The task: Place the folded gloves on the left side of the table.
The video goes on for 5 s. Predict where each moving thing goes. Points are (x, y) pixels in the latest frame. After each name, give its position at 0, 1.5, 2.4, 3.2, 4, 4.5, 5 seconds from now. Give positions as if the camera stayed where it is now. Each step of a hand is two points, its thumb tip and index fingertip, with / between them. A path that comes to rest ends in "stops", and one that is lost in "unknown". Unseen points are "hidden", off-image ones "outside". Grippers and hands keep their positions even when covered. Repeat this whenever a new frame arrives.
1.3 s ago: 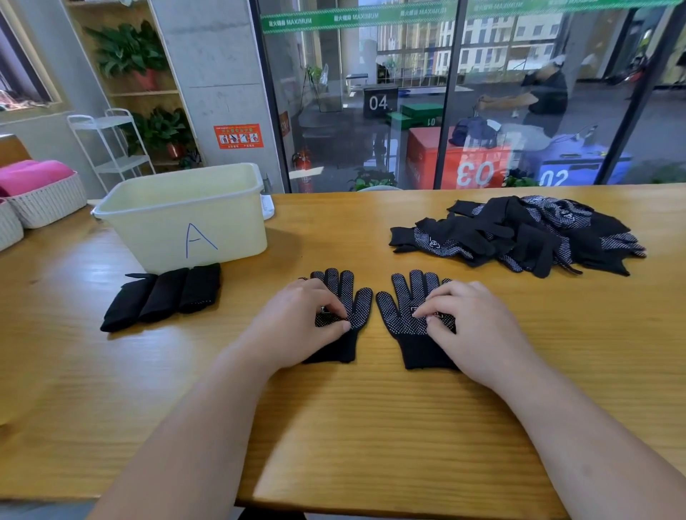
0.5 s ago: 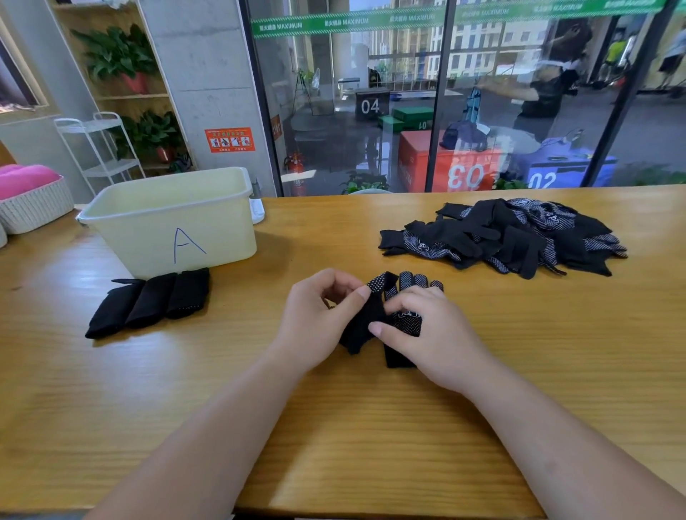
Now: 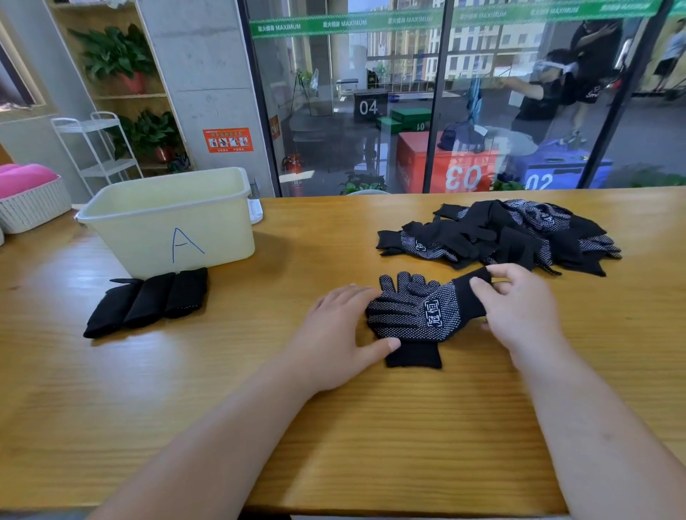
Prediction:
black dotted work glove: (431, 308) (391, 293) (390, 294) (388, 315) stops
left hand: (395, 339)/(380, 289) (375, 354)/(359, 283) (381, 355)/(352, 272) (382, 356)/(351, 271) (384, 363)/(356, 280) (380, 362)/(361, 295) (356, 308)/(345, 288)
right hand: (475, 277)/(482, 267) (391, 317)/(380, 305) (413, 318)/(405, 311) (403, 350)/(397, 351) (399, 353)/(400, 349) (400, 337)/(398, 334) (362, 309)/(376, 276)

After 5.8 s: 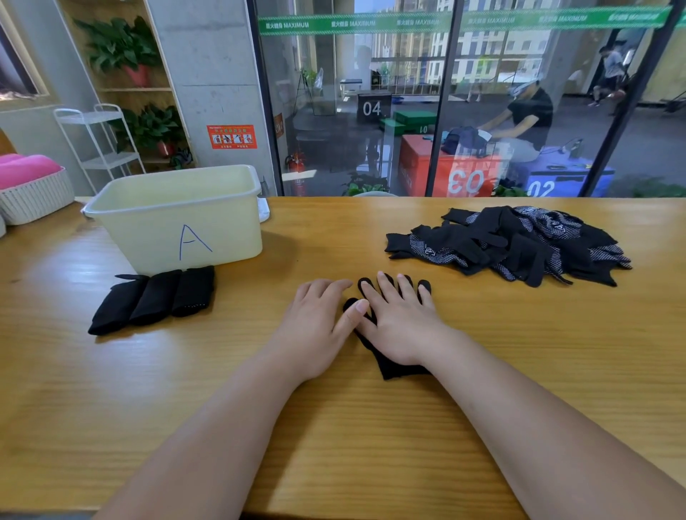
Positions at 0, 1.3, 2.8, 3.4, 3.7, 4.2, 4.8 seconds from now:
left hand: (362, 302)/(350, 281) (387, 358)/(384, 326) (379, 328)/(366, 303) (383, 333)/(379, 311) (374, 321)/(376, 307) (373, 312)/(373, 291) (367, 310)/(378, 304)
right hand: (351, 310)/(365, 279) (416, 367)/(405, 327) (410, 325)/(419, 304) (408, 327)/(402, 314) (406, 333)/(402, 307) (419, 316)/(416, 301) (420, 317)/(408, 305)

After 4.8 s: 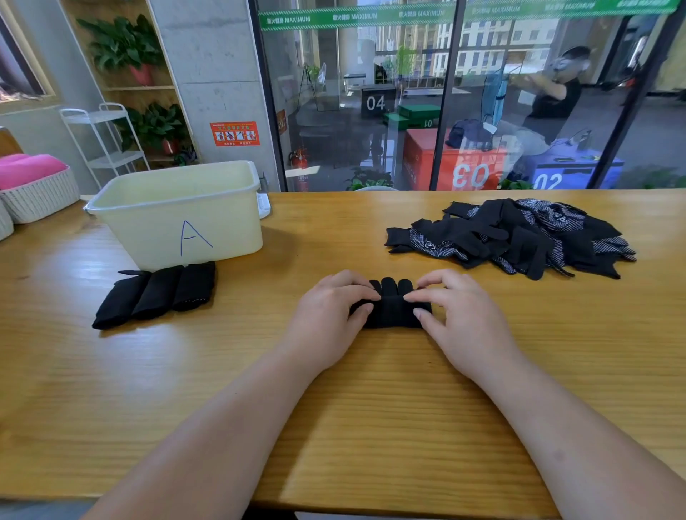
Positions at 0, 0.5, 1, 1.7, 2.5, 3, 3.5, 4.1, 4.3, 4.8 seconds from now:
black dotted work glove: (391, 308) (391, 307) (390, 306) (391, 305) (391, 305) (358, 326) (290, 319) (237, 288) (235, 280) (230, 277)
black dotted work glove: (391, 309) (391, 308) (390, 306) (391, 305) (391, 305) (358, 326) (290, 319) (237, 288) (235, 280) (230, 277)
left hand: (365, 304)/(376, 297) (375, 319)/(378, 292) (366, 294)/(366, 282) (394, 331)/(385, 285) (393, 340)/(383, 289) (348, 327)/(346, 293) (246, 303)/(248, 277) (209, 298)/(205, 283) (208, 301)/(206, 288) (221, 299)/(206, 276)
right hand: (417, 310)/(406, 299) (410, 324)/(403, 294) (419, 300)/(418, 280) (435, 301)/(424, 267) (398, 336)/(395, 288) (384, 321)/(368, 311) (298, 317)/(295, 303) (237, 282)/(242, 273) (233, 276)/(240, 266) (229, 274)/(236, 262)

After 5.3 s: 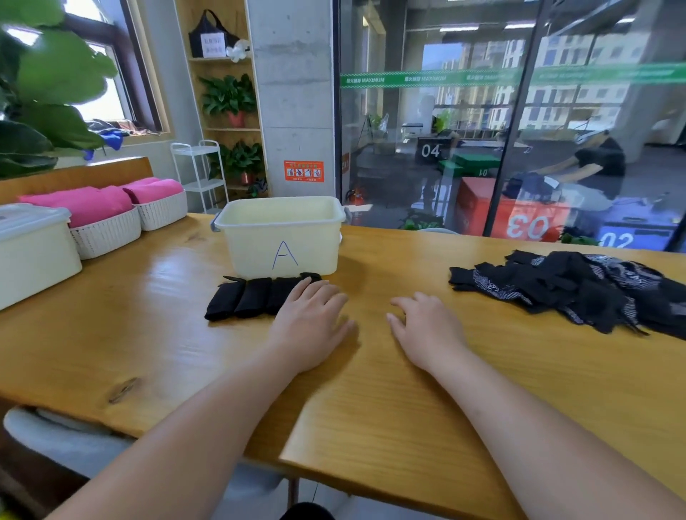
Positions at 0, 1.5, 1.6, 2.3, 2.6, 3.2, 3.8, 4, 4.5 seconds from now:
black dotted work glove: hidden (525, 278) (525, 278) (501, 288) (496, 288) (491, 291) (480, 319) (480, 321) (479, 327)
left hand: (352, 319)/(342, 300) (480, 317)/(468, 299) (479, 318)/(467, 300) (469, 314)/(467, 289) (466, 313)/(461, 288) (458, 307)/(454, 286) (453, 310)/(448, 299) (449, 298)/(449, 300) (448, 315)/(448, 301)
right hand: (389, 309)/(393, 298) (500, 300)/(518, 288) (500, 300)/(520, 288) (496, 315)/(491, 300) (482, 323)/(489, 303) (478, 322)/(474, 311) (519, 298)/(500, 308) (532, 292)/(511, 303) (530, 294)/(511, 306)

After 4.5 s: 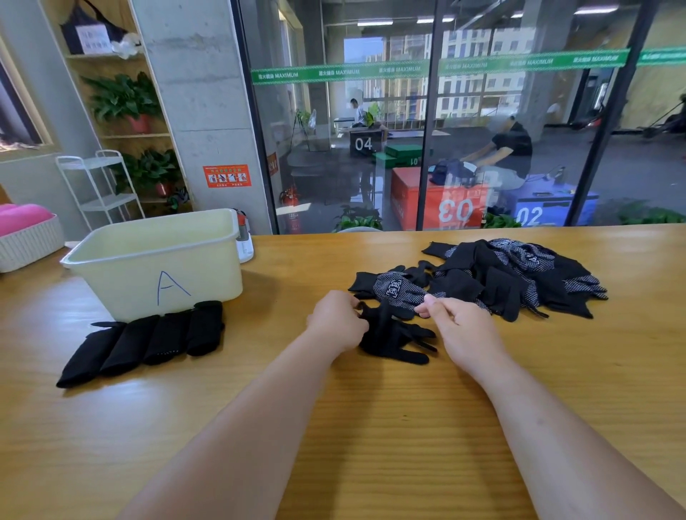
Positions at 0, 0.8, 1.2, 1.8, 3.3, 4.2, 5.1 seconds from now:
black dotted work glove: (390, 336) (343, 319) (334, 328) (317, 327) (313, 351) stops
black dotted work glove: (393, 289) (393, 289) (393, 289) (382, 311) (394, 346) (377, 384) (380, 392)
black work glove: hidden (421, 278) (421, 278) (398, 295) (391, 303) stops
left hand: (359, 327)/(360, 310) (355, 341)/(360, 331) (349, 341)/(348, 340) (331, 336)/(336, 328) (342, 327)/(340, 313) (351, 351)/(347, 317) (336, 353)/(343, 336)
right hand: (431, 295)/(418, 310) (424, 298)/(413, 311) (390, 330)/(400, 301) (384, 333)/(386, 317) (401, 325)/(409, 304) (397, 410)/(394, 395) (392, 356)/(398, 361)

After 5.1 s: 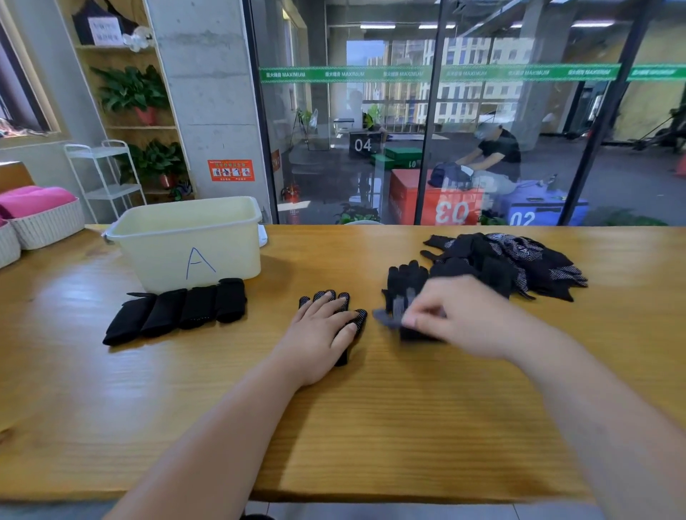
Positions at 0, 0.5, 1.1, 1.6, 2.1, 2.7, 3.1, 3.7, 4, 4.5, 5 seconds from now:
black dotted work glove: (333, 323) (333, 323) (333, 323) (333, 323) (333, 323) (333, 323) (333, 323) (333, 323) (314, 327) (362, 324) (439, 308)
black dotted work glove: (407, 318) (414, 355) (393, 342) stops
left hand: (352, 321)/(357, 309) (351, 320)/(355, 310) (352, 323)/(355, 309) (350, 333)/(348, 307) (352, 337)/(346, 308) (343, 334)/(339, 308) (320, 339)/(318, 339) (327, 347)/(320, 344) (318, 324)/(317, 328) (352, 314)/(354, 317) (387, 372)/(371, 335)
right hand: (405, 316)/(409, 322) (390, 356)/(395, 321) (380, 302)/(391, 284) (370, 344)/(381, 312) (362, 345)/(370, 312) (370, 343)/(370, 315) (403, 333)/(396, 332) (389, 335)/(385, 334) (392, 322)/(388, 322) (370, 322)/(374, 325) (477, 282)/(472, 278)

